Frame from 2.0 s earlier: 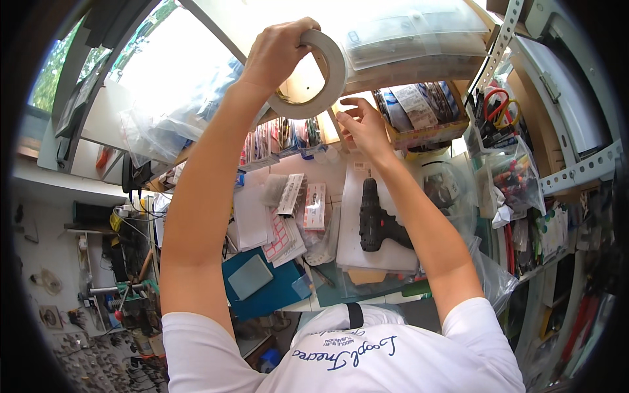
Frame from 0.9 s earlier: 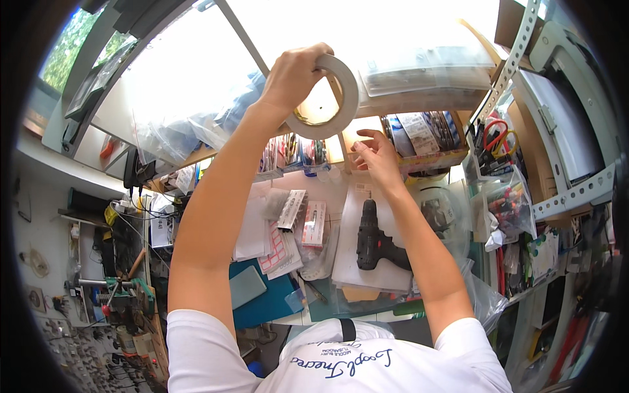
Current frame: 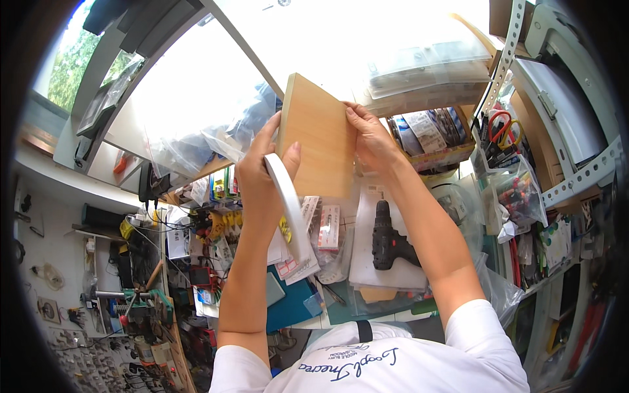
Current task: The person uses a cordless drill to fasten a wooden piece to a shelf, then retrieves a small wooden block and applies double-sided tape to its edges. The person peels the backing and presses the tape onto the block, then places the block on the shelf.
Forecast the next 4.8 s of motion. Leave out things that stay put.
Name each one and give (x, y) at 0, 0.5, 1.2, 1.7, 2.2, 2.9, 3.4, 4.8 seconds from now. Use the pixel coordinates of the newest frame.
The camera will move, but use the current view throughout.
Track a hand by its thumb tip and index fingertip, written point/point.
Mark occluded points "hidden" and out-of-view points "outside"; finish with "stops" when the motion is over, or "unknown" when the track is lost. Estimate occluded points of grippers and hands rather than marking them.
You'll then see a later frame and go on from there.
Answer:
white double-sided tape roll: (288, 206) (250, 268) (269, 351) (247, 313) (271, 325) (316, 351) (334, 346) (327, 345)
small wooden board with rounded corner: (317, 140) (300, 198) (284, 320) (268, 299) stops
left hand: (296, 145)/(275, 116) (255, 222)/(244, 203) (270, 326)/(275, 327) (241, 294)/(243, 293) (265, 301)/(267, 300) (290, 353)/(306, 343) (303, 364)/(321, 344) (299, 354)/(324, 352)
right hand: (346, 106)/(334, 103) (345, 188)/(352, 149) (301, 292)/(305, 291) (298, 301)/(300, 301) (270, 348)/(272, 334) (328, 354)/(326, 344) (367, 317)/(348, 335) (352, 319)/(338, 326)

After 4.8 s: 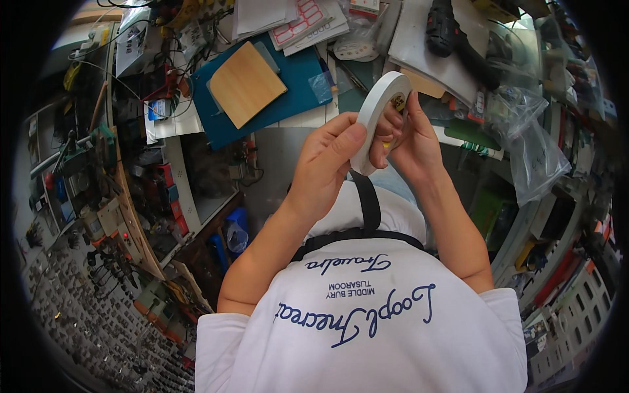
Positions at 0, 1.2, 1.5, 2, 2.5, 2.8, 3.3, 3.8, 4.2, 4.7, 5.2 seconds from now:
white double-sided tape roll: (381, 122) (393, 120) (401, 117) (397, 125) (360, 128) (321, 123) (298, 112) (291, 113) (301, 119) (356, 117) (271, 113)
small wooden board with rounded corner: (248, 84) (248, 84) (248, 84) (248, 84) (248, 84) (248, 84) (248, 84) (248, 84) (250, 82) (255, 106) (250, 90)
left hand: (351, 119)/(384, 130) (361, 137)/(388, 130) (335, 135)/(339, 121) (344, 144)/(346, 141) (308, 147)/(314, 150) (270, 150)/(271, 152) (249, 140)/(253, 139) (250, 133)/(248, 131) (246, 109)/(248, 111) (229, 122)/(239, 115) (226, 108)/(241, 96)
right hand: (417, 93)/(392, 100) (435, 92)/(414, 101) (448, 94)/(427, 102) (444, 105)/(423, 100) (394, 109)/(380, 109) (341, 109)/(336, 117) (316, 98)/(311, 107) (307, 102)/(303, 109) (320, 114)/(314, 120) (408, 117)/(377, 122) (307, 86)/(281, 89)

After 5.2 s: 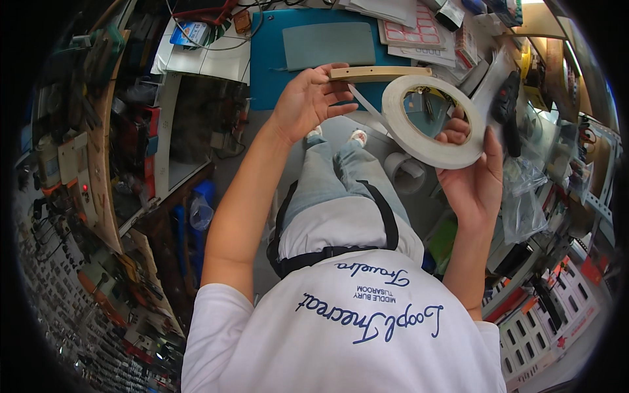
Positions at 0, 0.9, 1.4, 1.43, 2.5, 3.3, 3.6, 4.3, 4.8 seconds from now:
white double-sided tape roll: (433, 121) (422, 80) (421, 76) (421, 76) (427, 76) (431, 75) (425, 72) (439, 70) (491, 86)
small wooden board with rounded corner: (379, 73) (375, 72) (372, 68) (372, 68) (375, 69) (378, 70) (374, 70) (382, 73) (394, 80)
left hand: (334, 72)/(350, 69) (356, 89)/(356, 65) (353, 84)/(355, 63) (353, 84)/(356, 63) (341, 76)/(356, 65) (335, 65)/(356, 65) (329, 61)/(355, 63) (343, 70)/(355, 64) (336, 75)/(348, 71)
right hand: (494, 131)/(463, 112) (486, 79)/(449, 70) (486, 71)/(449, 64) (486, 71)/(449, 64) (491, 73)/(456, 67) (491, 70)/(466, 64) (480, 68)/(459, 62) (487, 70)/(465, 60) (482, 88)/(499, 83)

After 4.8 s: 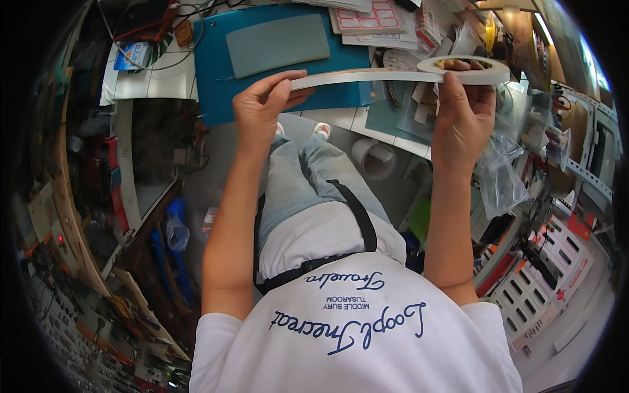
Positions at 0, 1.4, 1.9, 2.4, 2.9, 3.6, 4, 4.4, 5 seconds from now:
white double-sided tape roll: (463, 70) (451, 78) (440, 83) (409, 79) (409, 78) (399, 76) (402, 76) (402, 74) (408, 79)
small wooden board with rounded corner: (352, 75) (340, 79) (340, 83) (350, 80) (351, 79) (349, 80) (351, 80) stops
left hand: (286, 78)/(299, 71) (281, 85)/(291, 79) (277, 87)/(290, 80) (283, 91)/(293, 85) (284, 88)/(294, 84) (289, 90)/(301, 83) (293, 90)/(305, 85) (294, 88)/(305, 83) (294, 84)/(305, 80)
right hand: (453, 74)/(471, 65) (412, 77)/(445, 75) (411, 95)/(430, 86) (394, 89)/(406, 84) (395, 88)/(399, 80) (400, 94)/(404, 85) (402, 93)/(410, 86) (406, 89)/(414, 83) (401, 82)/(402, 80)

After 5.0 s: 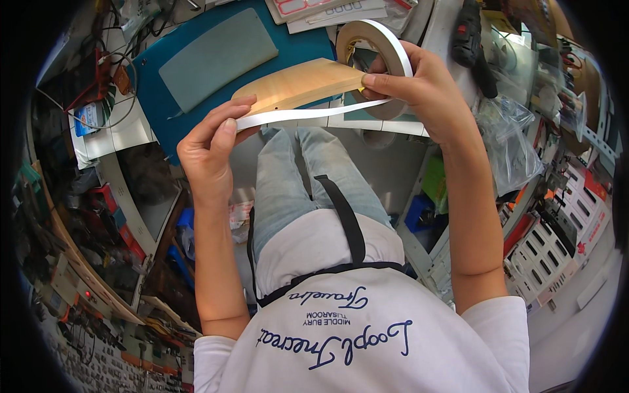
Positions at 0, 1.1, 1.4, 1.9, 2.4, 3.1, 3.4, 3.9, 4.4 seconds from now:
white double-sided tape roll: (374, 69) (452, 44) (464, 54) (452, 60) (449, 60) (414, 51) (408, 49) (390, 48) (384, 43)
left hand: (231, 119)/(244, 105) (229, 107)/(247, 94) (223, 106)/(240, 94) (220, 107)/(234, 94) unknown
right hand: (364, 78)/(368, 69) (441, 67)/(453, 46) (424, 72)/(450, 56) (409, 66)/(434, 56) (407, 63)/(432, 54) (367, 55)/(393, 47) (360, 57)/(381, 48) (350, 59)/(367, 47) (354, 55)/(368, 41)

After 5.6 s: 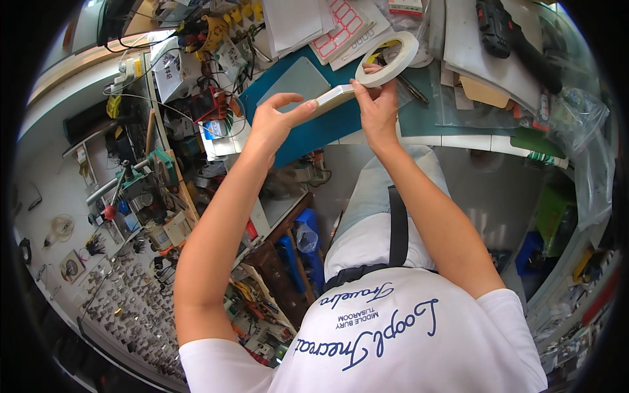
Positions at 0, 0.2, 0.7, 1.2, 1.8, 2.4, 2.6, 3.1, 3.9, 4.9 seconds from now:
white double-sided tape roll: (386, 59) (385, 60) (386, 60) (394, 63) (333, 96) (341, 97) (356, 76) (372, 58) (371, 57) (385, 65)
small wooden board with rounded corner: (327, 101) (331, 101) (330, 102) (326, 105) (293, 128) (302, 130) (306, 124) (313, 122) stops
left hand: (316, 102)/(302, 101) (332, 92)/(324, 96) (347, 82)/(339, 86) (317, 111)/(313, 98) (300, 132)/(290, 122) (303, 140)/(295, 135) stops
right hand: (354, 81)/(367, 68) (353, 82)/(366, 69) (354, 82)/(366, 68) (348, 78)/(366, 66) (300, 119)/(301, 105) (309, 123)/(312, 98) (323, 102)/(329, 73) (338, 90)/(351, 57) (336, 89)/(355, 58) (347, 87)/(366, 73)

